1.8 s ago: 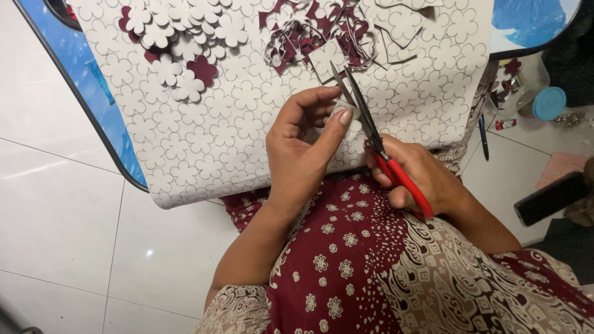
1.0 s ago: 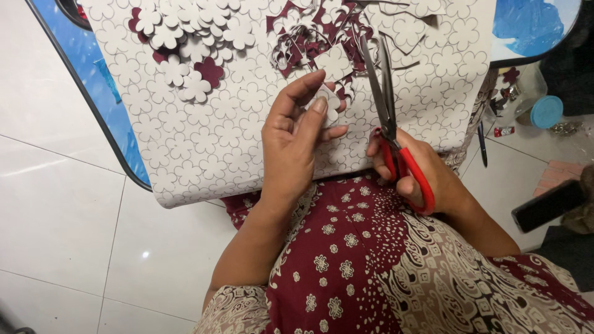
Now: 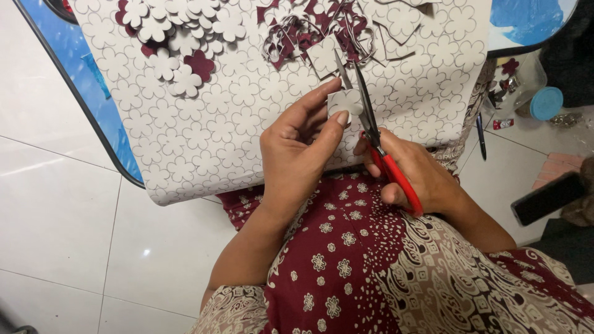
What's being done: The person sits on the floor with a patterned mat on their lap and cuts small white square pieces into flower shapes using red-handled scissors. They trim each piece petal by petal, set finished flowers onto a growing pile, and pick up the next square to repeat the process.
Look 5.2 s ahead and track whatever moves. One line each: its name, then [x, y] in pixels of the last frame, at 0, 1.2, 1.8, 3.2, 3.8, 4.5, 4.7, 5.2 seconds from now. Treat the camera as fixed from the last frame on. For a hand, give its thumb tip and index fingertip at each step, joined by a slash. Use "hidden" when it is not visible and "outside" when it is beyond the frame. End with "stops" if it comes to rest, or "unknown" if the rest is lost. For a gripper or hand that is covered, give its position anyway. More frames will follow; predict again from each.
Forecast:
red-handled scissors: [375, 140] [376, 144] [373, 147] [372, 146] [372, 149] [371, 146] [369, 148] [367, 151]
small white flower cutout piece: [344, 106] [339, 104] [328, 107] [354, 120] [356, 126] [348, 127] [342, 126] [329, 124]
left hand: [342, 118]/[333, 84] [338, 117]/[328, 82] [323, 110]/[315, 82] [354, 127]/[346, 124] [351, 127]/[345, 110] [339, 126]/[333, 106] [333, 124]/[327, 103] [317, 114]/[308, 95]
right hand: [389, 198]/[364, 151] [394, 203]/[377, 164] [391, 206]/[387, 172] [398, 198]/[350, 144] [394, 201]/[351, 146] [399, 203]/[363, 164] [400, 203]/[367, 171] [396, 209]/[381, 182]

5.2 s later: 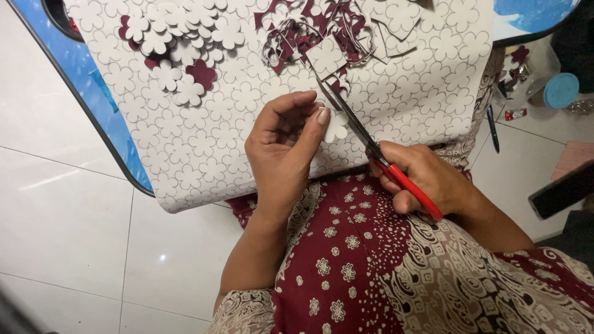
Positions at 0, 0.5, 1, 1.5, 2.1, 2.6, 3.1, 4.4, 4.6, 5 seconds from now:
small white flower cutout piece: [333, 124] [331, 108] [350, 119] [342, 118] [338, 116] [336, 114] [360, 122] [339, 122] stops
left hand: [321, 116]/[311, 97] [339, 116]/[315, 84] [357, 125]/[339, 90] [348, 124]/[327, 86] [335, 119]/[312, 86] [334, 118]/[312, 86] [357, 135]/[352, 115] [341, 122]/[336, 98] [348, 130]/[336, 96] [348, 131]/[335, 98]
right hand: [405, 207]/[390, 180] [392, 203]/[380, 170] [402, 206]/[370, 156] [406, 209]/[384, 169] [401, 215]/[391, 177] [401, 212]/[383, 172] [409, 202]/[356, 144] [397, 201]/[369, 157] [396, 205]/[367, 157] [395, 204]/[377, 165]

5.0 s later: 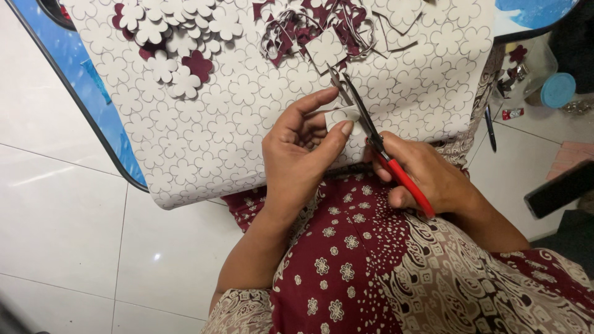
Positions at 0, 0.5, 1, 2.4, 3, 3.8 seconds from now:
small white flower cutout piece: [343, 120] [343, 120] [336, 112] [353, 107] [346, 107] [336, 110]
left hand: [347, 127]/[334, 94] [346, 128]/[340, 104] [332, 114]/[321, 88] [357, 122]/[345, 90] [347, 119]/[334, 86] [336, 119]/[322, 94]
right hand: [394, 202]/[375, 162] [398, 204]/[381, 165] [400, 204]/[391, 171] [401, 199]/[376, 153] [404, 202]/[390, 164] [396, 206]/[392, 171]

